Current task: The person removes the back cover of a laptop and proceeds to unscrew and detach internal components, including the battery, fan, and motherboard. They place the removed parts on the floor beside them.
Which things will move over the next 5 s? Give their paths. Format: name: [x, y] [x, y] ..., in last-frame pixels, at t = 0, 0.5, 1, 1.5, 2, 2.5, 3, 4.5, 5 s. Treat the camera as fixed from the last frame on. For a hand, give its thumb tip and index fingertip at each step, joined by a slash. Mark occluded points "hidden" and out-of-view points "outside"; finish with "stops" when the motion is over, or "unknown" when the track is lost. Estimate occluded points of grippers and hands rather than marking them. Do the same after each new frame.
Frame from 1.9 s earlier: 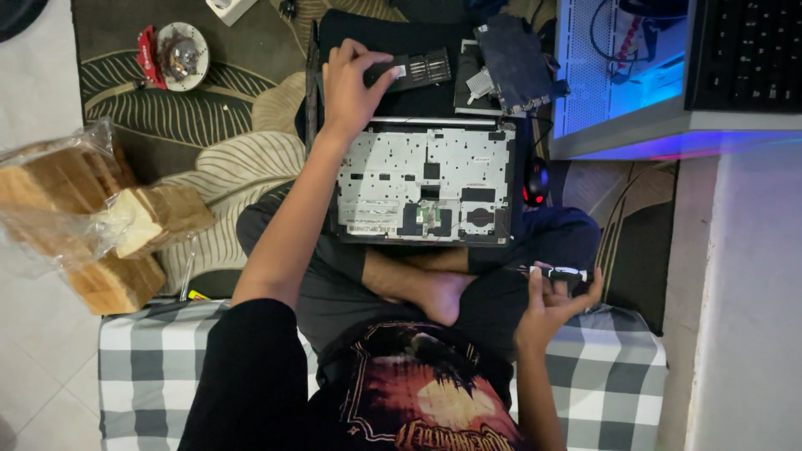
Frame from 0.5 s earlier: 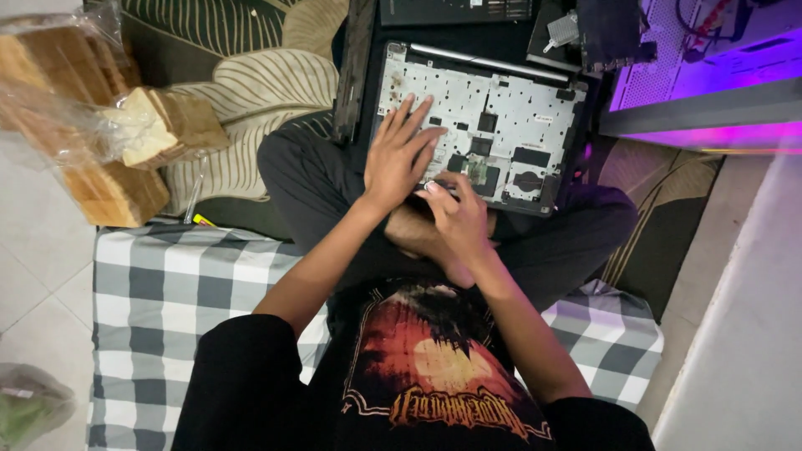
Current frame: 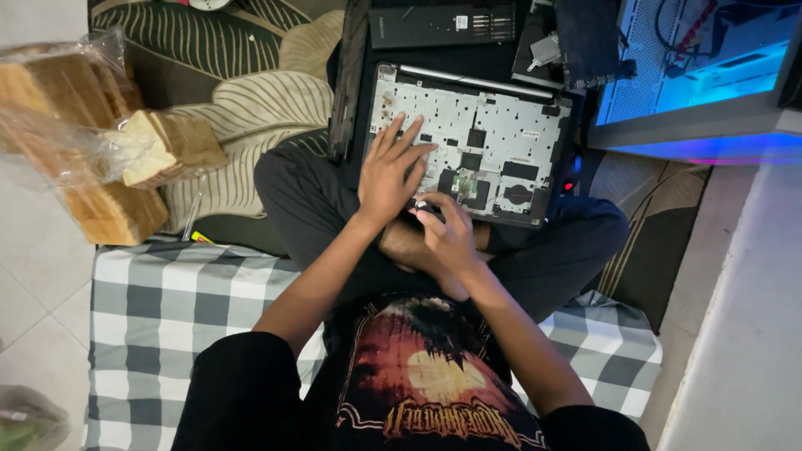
black and white screwdriver: [426, 208] [426, 204] [431, 206] [427, 201] [431, 198] [483, 178] [521, 175] [406, 204] [410, 201]
left hand: [424, 156]/[436, 147] [425, 155]/[436, 147] [426, 153]/[438, 146] [425, 154]/[437, 146] [423, 154]/[436, 148] [417, 151]/[427, 142] [452, 183]/[452, 176] [358, 206]/[349, 181] [377, 207]/[355, 178]
right hand: [415, 211]/[413, 209] [407, 213]/[413, 205] [409, 212]/[416, 204] [413, 206]/[422, 201] [421, 203]/[434, 186] [458, 187]/[524, 165] [496, 179]/[573, 167] [405, 207]/[402, 191] [410, 202]/[400, 189]

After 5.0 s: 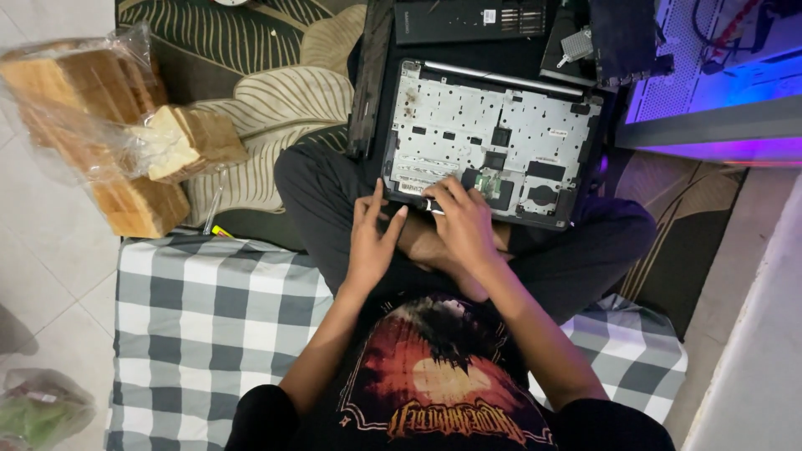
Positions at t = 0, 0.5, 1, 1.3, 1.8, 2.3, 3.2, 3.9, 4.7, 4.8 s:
opened laptop with silver inner plate: [493, 144] [499, 147] [503, 152] [503, 151] [523, 143] stops
black and white screwdriver: [434, 207] [585, 255] [598, 249] [604, 250] [539, 255] [613, 213] [624, 211] [604, 219] [604, 212] [617, 200]
black L-shaped laptop speaker: [391, 189] [394, 191] [397, 193] [401, 184] [463, 185] [418, 194] [528, 196] [523, 191] [531, 170] [555, 144]
left hand: [401, 213]/[379, 183] [392, 201]/[382, 183] [396, 197]/[384, 192] [403, 201]/[398, 187] [458, 193]/[462, 181] [415, 197]/[416, 189] [524, 193]/[530, 190] [511, 181]/[527, 190] [497, 187]/[510, 162] [478, 164]/[493, 146]
right hand: [434, 208]/[425, 194] [577, 234]/[580, 226] [584, 227]/[589, 222] [593, 224]/[598, 221] [506, 251]/[505, 241] [591, 222]/[584, 209] [590, 189]/[583, 180] [572, 195]/[571, 189] [578, 183]/[577, 180] [597, 172]/[593, 169]

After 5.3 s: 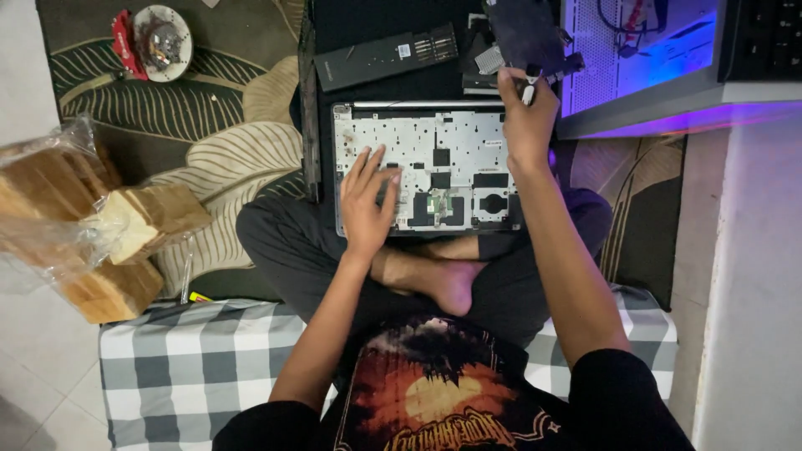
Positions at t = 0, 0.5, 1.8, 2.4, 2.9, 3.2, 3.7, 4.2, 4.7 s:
opened laptop with silver inner plate: [429, 168] [429, 167] [441, 167] [435, 169] [436, 172] [438, 176] [433, 196] [427, 201] [426, 204]
black and white screwdriver: [528, 93] [520, 102] [543, 211] [483, 47] [551, 182] [551, 245] [545, 266] [534, 177] [517, 137]
black L-shaped laptop speaker: [515, 217] [515, 217] [524, 201] [467, 51] [468, 72] stops
left hand: [395, 180]/[402, 172] [396, 179]/[402, 170] [405, 177]/[409, 170] [400, 179]/[405, 170] [356, 203]/[352, 197] [351, 238]/[359, 252] [347, 253]/[356, 264] [353, 257]/[359, 256] [352, 259]/[356, 254]
right hand: [502, 72]/[502, 72] [495, 91]/[506, 76] [522, 194]/[541, 191] [481, 54]/[493, 30] [532, 162]/[534, 158] [534, 226]/[548, 229] [525, 246]/[534, 246] [522, 171]/[526, 159] [504, 132]/[503, 121]

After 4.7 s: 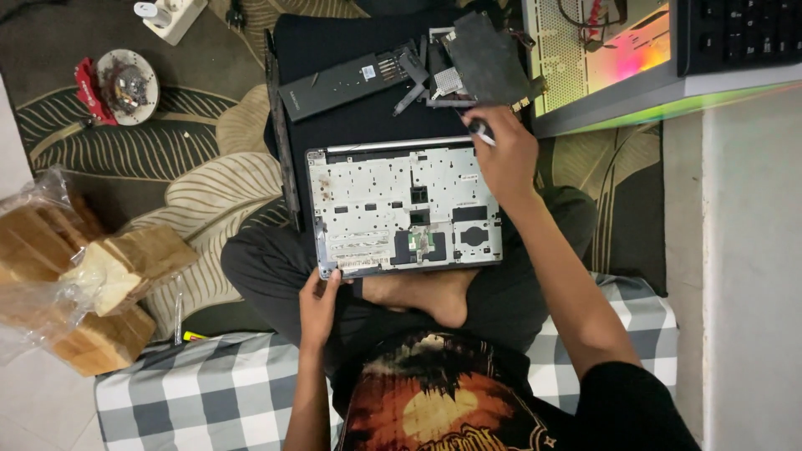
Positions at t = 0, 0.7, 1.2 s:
black and white screwdriver: [482, 132] [557, 159] [519, 148]
right hand: [470, 128]/[467, 117] [558, 157]/[586, 134] [491, 140]/[490, 142]

